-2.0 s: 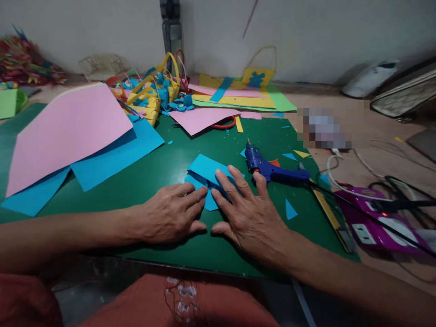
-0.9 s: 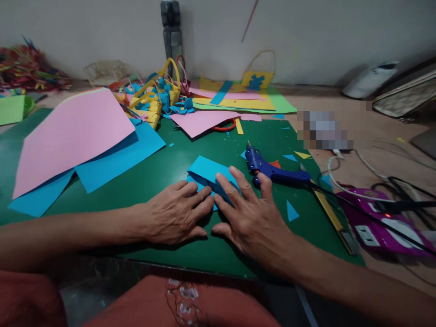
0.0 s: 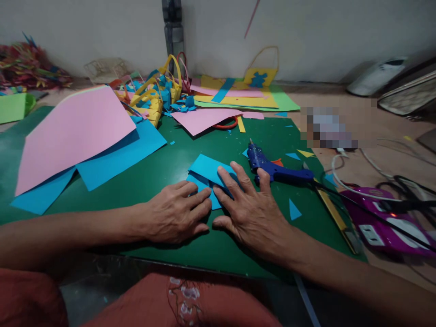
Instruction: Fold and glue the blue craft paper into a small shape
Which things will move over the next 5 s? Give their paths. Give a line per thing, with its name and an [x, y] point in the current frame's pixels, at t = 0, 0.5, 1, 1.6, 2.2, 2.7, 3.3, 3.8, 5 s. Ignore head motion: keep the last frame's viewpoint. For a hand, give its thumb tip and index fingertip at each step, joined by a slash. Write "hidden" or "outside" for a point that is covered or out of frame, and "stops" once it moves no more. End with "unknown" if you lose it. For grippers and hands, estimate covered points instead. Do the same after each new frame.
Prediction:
left hand: [207, 227]/[208, 205] [210, 229]/[206, 206] [213, 246]/[213, 213] [219, 257]/[217, 206] [222, 267]/[219, 206] [222, 267]/[210, 214] [221, 263]/[210, 215] [220, 266]/[211, 216] [211, 245]/[203, 222]
right hand: [211, 215]/[213, 189] [212, 209]/[224, 188] [221, 203]/[217, 190] [233, 194]/[223, 190] [231, 197]/[230, 192] [217, 194]/[228, 193] [217, 197]/[219, 192] [216, 204]/[217, 193] [207, 212]/[205, 193]

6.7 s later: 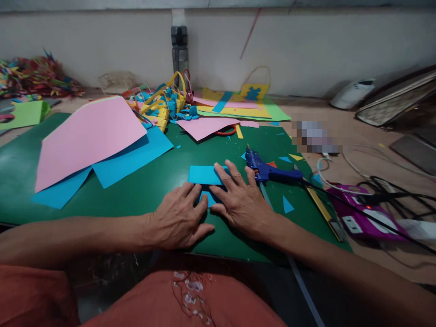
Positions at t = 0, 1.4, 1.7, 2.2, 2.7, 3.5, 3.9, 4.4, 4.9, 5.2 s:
left hand: [214, 228]/[206, 200] [209, 221]/[202, 205] [209, 220]/[200, 206] [206, 221]/[200, 205] [204, 216]/[187, 206] [203, 213]/[190, 196] [201, 211]/[191, 202] [202, 210]/[192, 196] [200, 210]/[191, 196] [199, 205]/[192, 197]
right hand: [211, 202]/[210, 188] [224, 198]/[214, 194] [221, 200]/[205, 189] [216, 201]/[202, 192] [218, 196]/[209, 192] [209, 198]/[202, 190] [210, 192]/[204, 186] [209, 195]/[201, 188] [197, 193]/[198, 187] [197, 194]/[198, 186]

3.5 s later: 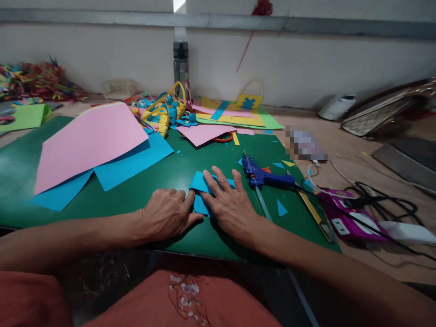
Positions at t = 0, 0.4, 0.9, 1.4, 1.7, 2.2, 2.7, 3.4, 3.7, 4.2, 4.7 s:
left hand: [202, 216]/[189, 199] [200, 214]/[190, 206] [201, 213]/[191, 200] [199, 213]/[190, 199] [198, 208]/[190, 200] [196, 204]/[191, 199] stops
right hand: [208, 201]/[201, 193] [208, 196]/[202, 190] [207, 199]/[200, 191] [196, 197]/[196, 191] [196, 197]/[196, 190] [196, 195]/[197, 191] [205, 206]/[203, 201] [216, 211]/[207, 201] [209, 206]/[202, 197] [193, 194]/[194, 191] [199, 200]/[200, 195]

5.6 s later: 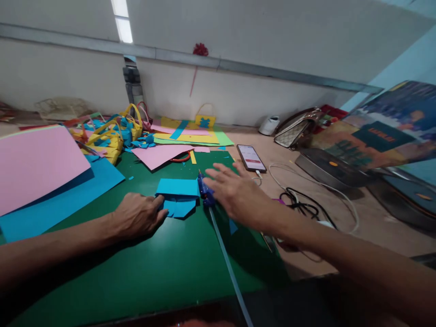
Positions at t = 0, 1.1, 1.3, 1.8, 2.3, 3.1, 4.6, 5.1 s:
small folded blue craft paper: [177, 196] [183, 189] [183, 188] [180, 190] [177, 189] [178, 203] [186, 191] [185, 182]
left hand: [165, 211]/[157, 209] [176, 192]/[186, 186] [177, 190]/[186, 185] [176, 190]/[168, 197] [161, 177]/[152, 189] [153, 174]/[173, 173] [161, 162]/[175, 186] [163, 168]/[171, 179]
right hand: [220, 191]/[204, 182] [246, 154]/[247, 148] unknown

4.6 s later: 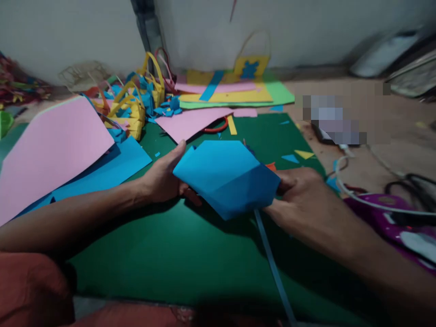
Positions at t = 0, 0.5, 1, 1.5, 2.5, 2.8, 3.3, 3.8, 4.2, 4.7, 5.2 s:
small folded blue craft paper: [226, 178] [227, 168] [224, 170] [209, 190] [219, 205] [223, 209] [222, 193] [225, 184] [227, 183] [229, 182] [238, 167]
left hand: [190, 138]/[210, 171] [194, 147]/[205, 162] [197, 149]/[202, 156] [196, 154]/[210, 154] [199, 189]/[200, 196] [201, 194]/[202, 201] [214, 160]/[224, 155] [170, 142]/[201, 131] [182, 129]/[227, 131] [182, 129]/[224, 134] [224, 192]/[222, 141]

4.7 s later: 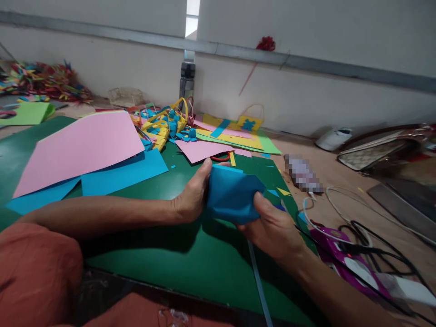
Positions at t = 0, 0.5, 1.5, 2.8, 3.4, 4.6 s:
small folded blue craft paper: [234, 193] [241, 185] [242, 190] [233, 196] [236, 193] [206, 205]
left hand: [210, 153]/[232, 163] [234, 194]/[231, 167] [231, 211]/[233, 171] [211, 166]/[232, 180] [231, 202]/[225, 177] [191, 212]/[205, 179]
right hand: [249, 183]/[223, 185] [258, 175]/[240, 171] [256, 194]/[232, 187] [227, 216]/[217, 200] [233, 210]/[224, 208] [226, 208]/[221, 213]

